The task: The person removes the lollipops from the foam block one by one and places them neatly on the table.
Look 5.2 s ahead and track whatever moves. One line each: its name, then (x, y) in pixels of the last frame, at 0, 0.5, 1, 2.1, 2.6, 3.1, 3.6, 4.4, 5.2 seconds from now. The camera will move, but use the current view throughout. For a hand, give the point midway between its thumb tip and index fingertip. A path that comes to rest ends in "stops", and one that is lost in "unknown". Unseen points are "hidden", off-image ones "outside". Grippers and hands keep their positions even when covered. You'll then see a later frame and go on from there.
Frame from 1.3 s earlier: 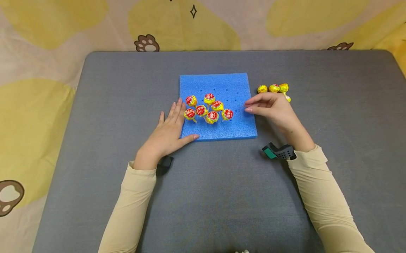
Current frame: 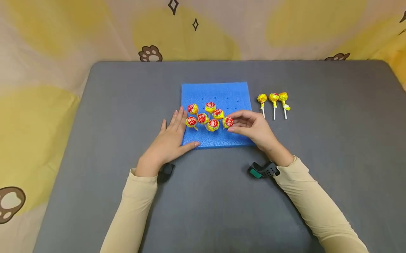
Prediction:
yellow and red wrapped lollipop: (228, 123) (229, 121) (229, 121) (229, 121) (230, 120) (231, 120) (232, 120) (233, 120) (236, 115)
right hand: (225, 124) (227, 123) (227, 123) (227, 122) (227, 122) (228, 121) (229, 121) (231, 120) (235, 114)

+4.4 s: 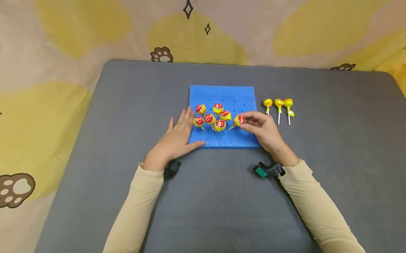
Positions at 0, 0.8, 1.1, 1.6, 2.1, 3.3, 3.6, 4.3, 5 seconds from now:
yellow and red wrapped lollipop: (239, 122) (243, 117) (245, 115) (248, 113) (253, 111) (306, 94) (310, 95) (301, 103) (299, 104)
right hand: (237, 122) (242, 116) (244, 115) (248, 112) (253, 110) (307, 93) (310, 94) (300, 100) (297, 103)

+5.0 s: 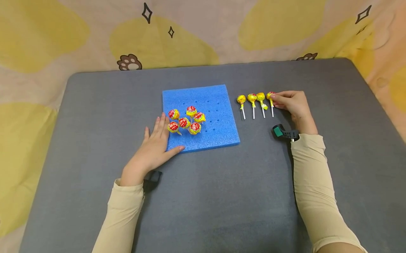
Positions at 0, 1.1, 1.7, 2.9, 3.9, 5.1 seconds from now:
right hand: (269, 96) (271, 98) (274, 98) (254, 90) (226, 106) (203, 117)

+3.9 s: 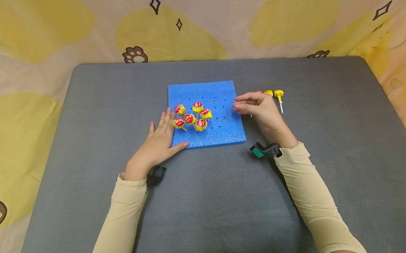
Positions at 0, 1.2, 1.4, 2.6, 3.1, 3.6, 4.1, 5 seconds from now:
yellow and red wrapped lollipop: (206, 114) (206, 114) (206, 114) (210, 112) (210, 111) (211, 111) stops
right hand: (233, 103) (209, 114) (207, 114) (209, 113) (210, 111) (210, 111) (211, 110) (213, 109)

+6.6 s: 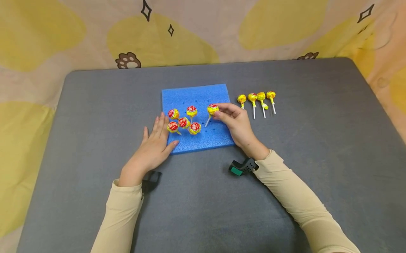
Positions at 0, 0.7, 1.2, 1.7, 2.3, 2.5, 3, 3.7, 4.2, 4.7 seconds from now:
yellow and red wrapped lollipop: (213, 110) (213, 109) (216, 108) (223, 102) (237, 93) (243, 90) (258, 84) (277, 78) (290, 77) (295, 83)
right hand: (213, 110) (214, 109) (217, 107) (225, 101) (239, 93) (244, 90) (259, 84) (277, 77) (290, 76) (296, 81)

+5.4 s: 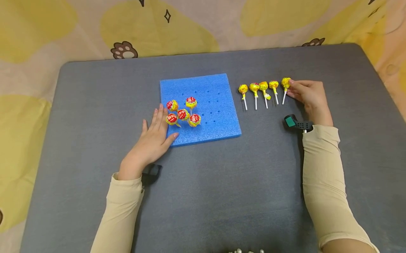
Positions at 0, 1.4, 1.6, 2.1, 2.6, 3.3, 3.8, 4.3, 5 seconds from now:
right hand: (286, 81) (284, 84) (285, 84) (287, 83) (285, 81) (285, 84) (290, 76) (281, 67) (250, 77)

